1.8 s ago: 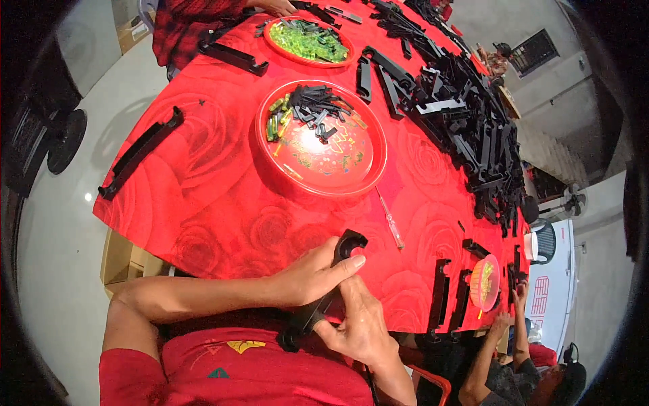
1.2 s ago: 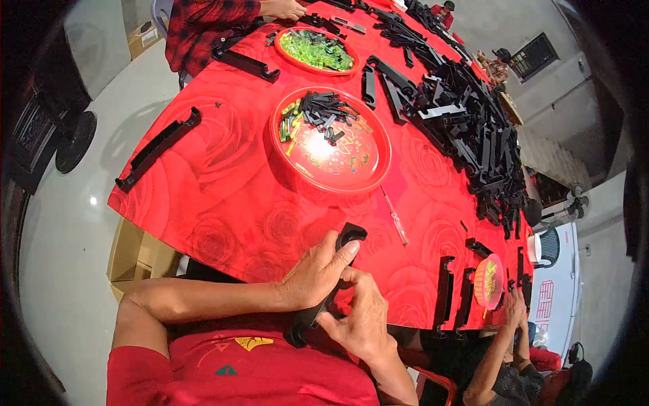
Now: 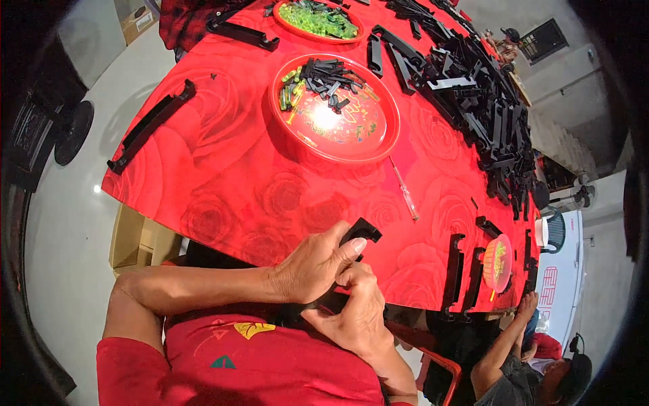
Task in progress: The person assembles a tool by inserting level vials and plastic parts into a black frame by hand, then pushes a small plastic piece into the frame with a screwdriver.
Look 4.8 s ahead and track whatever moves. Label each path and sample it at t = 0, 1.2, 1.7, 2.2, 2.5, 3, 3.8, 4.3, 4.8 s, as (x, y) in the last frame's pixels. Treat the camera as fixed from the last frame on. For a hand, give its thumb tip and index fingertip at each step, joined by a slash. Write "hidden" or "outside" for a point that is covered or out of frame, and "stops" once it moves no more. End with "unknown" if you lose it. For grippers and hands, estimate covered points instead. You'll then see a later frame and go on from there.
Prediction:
black plastic level frame: (333, 276) (334, 279) (331, 272) (333, 277) (331, 270) (244, 199) (167, 135) (168, 132) (162, 143)
black plastic level frame: hidden hidden hidden hidden hidden hidden hidden (458, 97) (462, 124)
left hand: (362, 239)/(345, 248) (360, 252)/(347, 252) (360, 244)/(342, 249) (363, 248)/(351, 249) (364, 250)/(357, 250) (265, 192)/(259, 171) (156, 131)/(153, 114) (153, 152)/(141, 116) (199, 187)/(201, 141)
right hand: (304, 304)/(340, 276) (303, 310)/(334, 284) (306, 308)/(333, 273) (308, 312)/(336, 275) (306, 314)/(338, 280) (307, 286)/(319, 224) (446, 123)/(455, 112) (449, 103)/(452, 108) (467, 155)/(464, 155)

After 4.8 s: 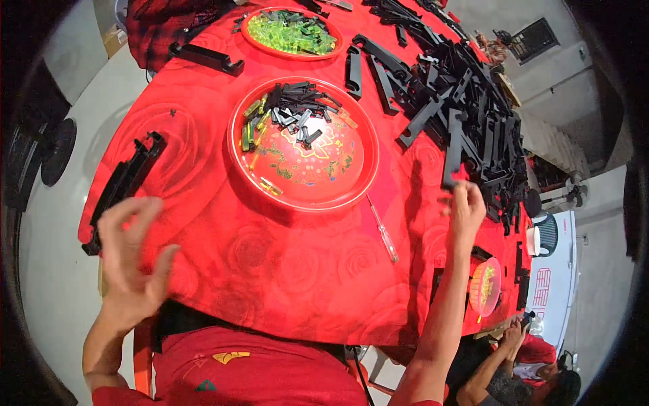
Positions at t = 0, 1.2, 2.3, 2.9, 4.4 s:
black plastic level frame: (454, 149) (275, 294) stops
left hand: (163, 246)/(156, 204) (580, 179)/(563, 164) (277, 271)/(281, 263) (288, 328)/(293, 322) (294, 356)/(298, 355)
right hand: (458, 185)/(454, 184) (135, 352)/(135, 363) (317, 295)/(321, 259) (309, 303)/(322, 271) (272, 360)/(301, 293)

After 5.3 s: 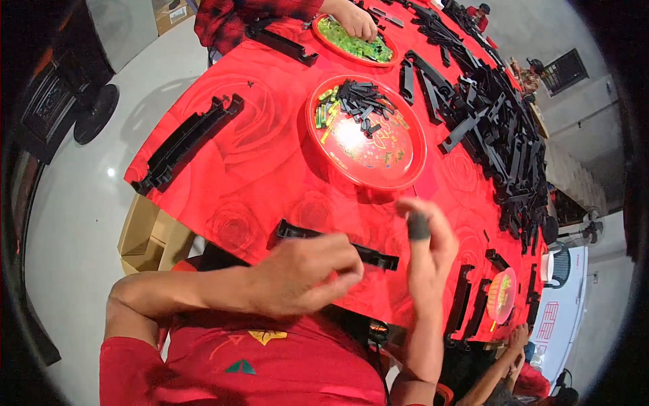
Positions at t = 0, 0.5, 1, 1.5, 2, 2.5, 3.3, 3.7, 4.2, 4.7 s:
black plastic level frame: (338, 247) (344, 254) (348, 250) (347, 254) (347, 256) (347, 257) (349, 256) (348, 256) stops
green level vial: hidden hidden hidden (366, 265) (359, 268) (354, 270) stops
left hand: (354, 282)/(352, 275) (322, 264)/(333, 249) (329, 270)/(341, 241) (327, 275)/(340, 247) (326, 276)/(342, 248) (328, 278)/(337, 262) (327, 278)/(345, 263) (328, 277)/(343, 266) stops
right hand: (407, 217)/(399, 206) (352, 147)/(343, 124) (370, 157)/(367, 141) (376, 275)/(379, 260) (370, 276)/(376, 263) (372, 291)/(370, 270) (374, 286)/(375, 269) (378, 289)/(372, 266) (376, 298)/(372, 271) (375, 290)/(367, 271)

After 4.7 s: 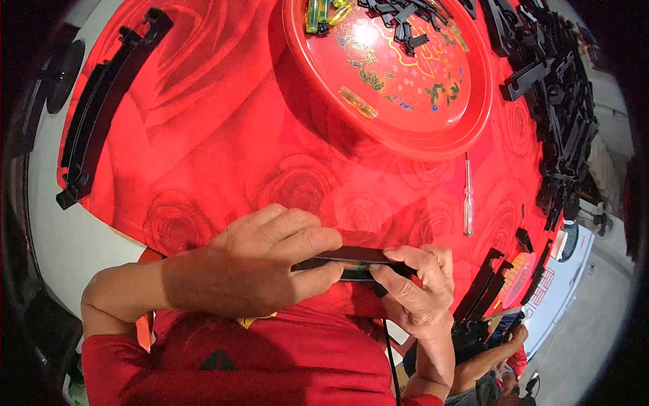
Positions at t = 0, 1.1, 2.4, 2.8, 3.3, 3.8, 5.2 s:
black plastic level frame: (348, 262) (346, 264) (332, 269) (339, 282) (342, 290) (341, 286) (346, 293)
left hand: (316, 283)/(337, 273) (316, 288)/(333, 280) (295, 287)/(303, 280) (305, 301)/(307, 295) (303, 310)/(307, 306) (304, 303)/(302, 305) (327, 304)/(339, 276)
right hand: (383, 283)/(374, 269) (376, 287)/(363, 271) (365, 296)/(346, 279) (360, 295)/(354, 258) (360, 303)/(351, 274) (372, 307)/(376, 282) (379, 317)/(384, 285)

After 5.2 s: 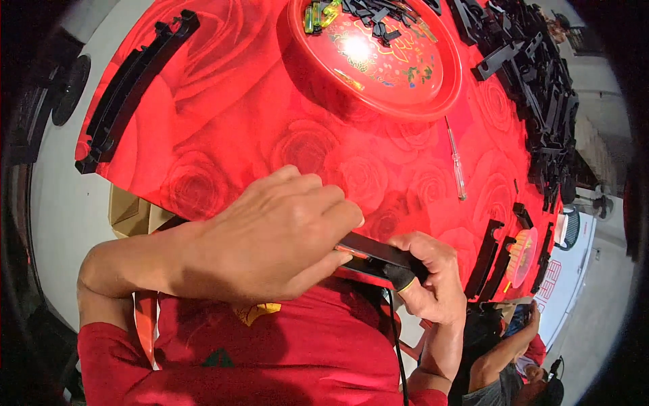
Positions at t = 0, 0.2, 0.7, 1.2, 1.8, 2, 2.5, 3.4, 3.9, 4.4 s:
black plastic level frame: (355, 252) (354, 258) (358, 266) (376, 238) (355, 254) (354, 253) (355, 254) (369, 247) (374, 259) (377, 266)
left hand: (337, 259)/(347, 226) (332, 259)/(335, 236) (335, 265)/(339, 244) (342, 258)/(354, 215) (332, 268)/(343, 235) (331, 268)/(342, 233) (321, 266)/(338, 231) (329, 259)/(334, 226) (350, 258)/(350, 235) (354, 265)/(348, 244)
right hand: (390, 278)/(391, 249) (390, 289)/(389, 259) (387, 285)/(392, 262) (413, 265)/(417, 248) (377, 278)/(394, 254) (376, 269)/(395, 251) (386, 276)/(394, 251) (401, 272)/(410, 243) (405, 256)/(403, 253) (411, 245)/(406, 264)

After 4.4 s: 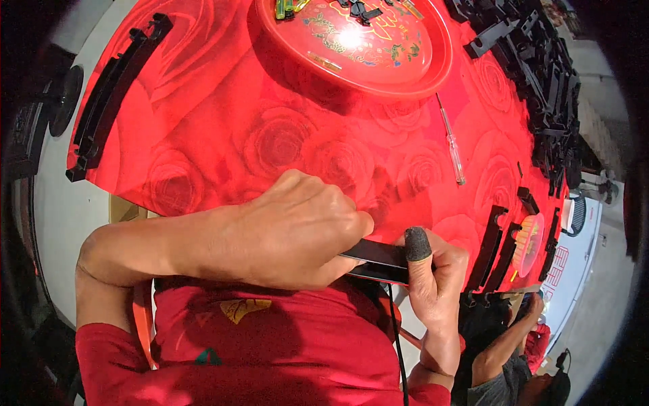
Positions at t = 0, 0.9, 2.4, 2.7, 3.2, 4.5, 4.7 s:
black plastic level frame: (367, 259) (362, 248) (350, 245) (344, 242) (351, 229) (367, 234) (370, 237)
left hand: (342, 259)/(334, 237) (331, 251)/(328, 234) (320, 253)/(318, 235) (317, 249)/(312, 233) (321, 242)/(329, 204) (331, 245)/(360, 240) (327, 248)/(355, 241)
right hand: (403, 235)/(401, 256) (400, 271)/(408, 241) (368, 267)/(393, 241) (365, 260)/(384, 236) (392, 253)/(393, 225) (379, 271)/(375, 245) (380, 272)/(375, 247)

